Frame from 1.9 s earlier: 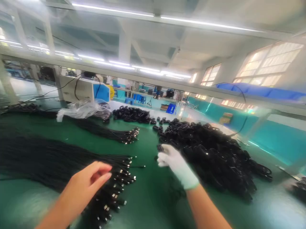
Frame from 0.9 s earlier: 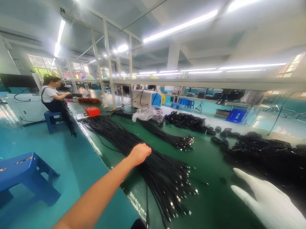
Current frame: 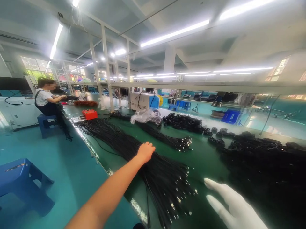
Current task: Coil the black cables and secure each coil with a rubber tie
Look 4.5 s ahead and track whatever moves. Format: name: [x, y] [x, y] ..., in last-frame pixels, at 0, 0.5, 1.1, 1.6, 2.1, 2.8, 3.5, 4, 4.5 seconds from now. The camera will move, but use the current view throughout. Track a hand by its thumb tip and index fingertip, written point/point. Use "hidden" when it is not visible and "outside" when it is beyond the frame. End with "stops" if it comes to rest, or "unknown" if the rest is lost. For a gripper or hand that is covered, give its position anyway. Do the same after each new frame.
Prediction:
black cable with metal plugs: hidden [152, 143] [214, 194] [233, 202] outside [247, 227] outside outside [226, 223]
left hand: [155, 151]/[155, 147] [156, 144]/[159, 144] [215, 192]/[216, 200] [218, 188]/[222, 195] outside [203, 192]/[202, 201] [219, 201]/[217, 205] [217, 226]/outside [196, 193]/[194, 201]
right hand: [211, 198]/[207, 181] [226, 189]/[222, 171] [223, 211]/[207, 220] [249, 228]/outside [256, 191]/[236, 186] [277, 212]/[258, 211] outside/[227, 221] [232, 212]/[215, 200] unknown

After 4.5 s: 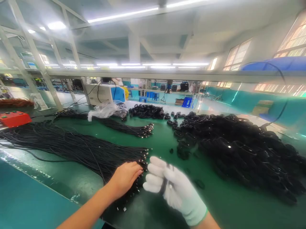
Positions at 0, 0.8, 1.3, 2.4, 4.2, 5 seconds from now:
black cable with metal plugs: [164, 184] [153, 194] [161, 178] [151, 209] [135, 226] [146, 190]
left hand: [143, 172]/[144, 178] [142, 171]/[142, 180] [150, 187]/[149, 196] [146, 187]/[146, 186] [133, 215]/[145, 207] [139, 180]/[151, 183]

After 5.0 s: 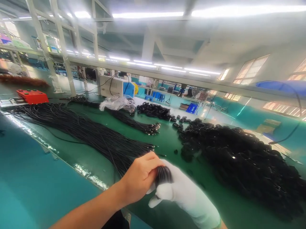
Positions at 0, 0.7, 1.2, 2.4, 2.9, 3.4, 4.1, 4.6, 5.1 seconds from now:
black cable with metal plugs: [163, 176] [166, 177] [167, 180] [188, 163] [185, 170] [183, 166] [172, 171] [181, 174] [177, 177]
left hand: [157, 167]/[168, 172] [160, 166]/[161, 167] [159, 172]/[161, 170] [175, 163]/[171, 167] [168, 165]/[165, 169] [166, 183]/[169, 176] [165, 178]/[167, 179] [173, 164]/[171, 161] [175, 170]/[182, 164]
right hand: [154, 194]/[150, 172] [162, 174]/[154, 170] [160, 180]/[158, 183] [182, 159]/[181, 155] [186, 177]/[174, 168] [173, 171]/[172, 161] [166, 179]/[166, 166] [180, 182]/[172, 163] [183, 166]/[163, 175]

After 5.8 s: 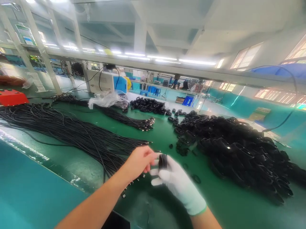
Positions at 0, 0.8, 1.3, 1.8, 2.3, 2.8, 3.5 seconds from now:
black cable with metal plugs: [163, 164] [156, 170] [167, 167] [184, 135] hidden hidden hidden
black cable with metal plugs: hidden hidden hidden hidden [100, 146] [116, 118] [163, 174]
left hand: [159, 156]/[158, 160] [149, 165]/[159, 162] [155, 154]/[156, 149] [124, 172]/[125, 172] [103, 141]/[105, 142] [112, 122]/[115, 120] [160, 168]/[160, 174]
right hand: [158, 172]/[155, 156] [153, 180]/[150, 163] [172, 164]/[159, 161] [183, 138]/[187, 132] unknown

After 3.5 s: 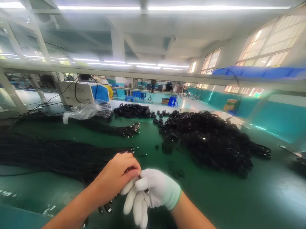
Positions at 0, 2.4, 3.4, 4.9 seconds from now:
black cable with metal plugs: [140, 178] [153, 174] [151, 180] [134, 200]
left hand: [137, 173]/[138, 180] [132, 179]/[135, 183] [130, 172]/[131, 179] [130, 178]/[132, 185]
right hand: [139, 188]/[124, 200] [158, 153]/[153, 159] [153, 163]/[146, 161] [132, 189]/[127, 187]

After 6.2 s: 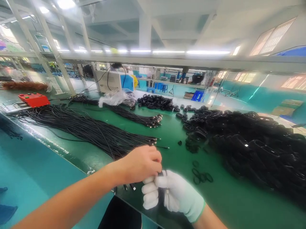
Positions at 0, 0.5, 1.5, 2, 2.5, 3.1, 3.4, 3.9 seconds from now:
black cable with metal plugs: [161, 192] [161, 191] [143, 199] [145, 206] [149, 203] [163, 177] [164, 173] [163, 172]
left hand: [158, 168]/[155, 172] [156, 170]/[157, 172] [136, 194]/[143, 194] [141, 205]/[152, 197] [143, 185]/[159, 188] [156, 164]/[165, 163] [158, 161]/[162, 163] [160, 168]/[160, 166]

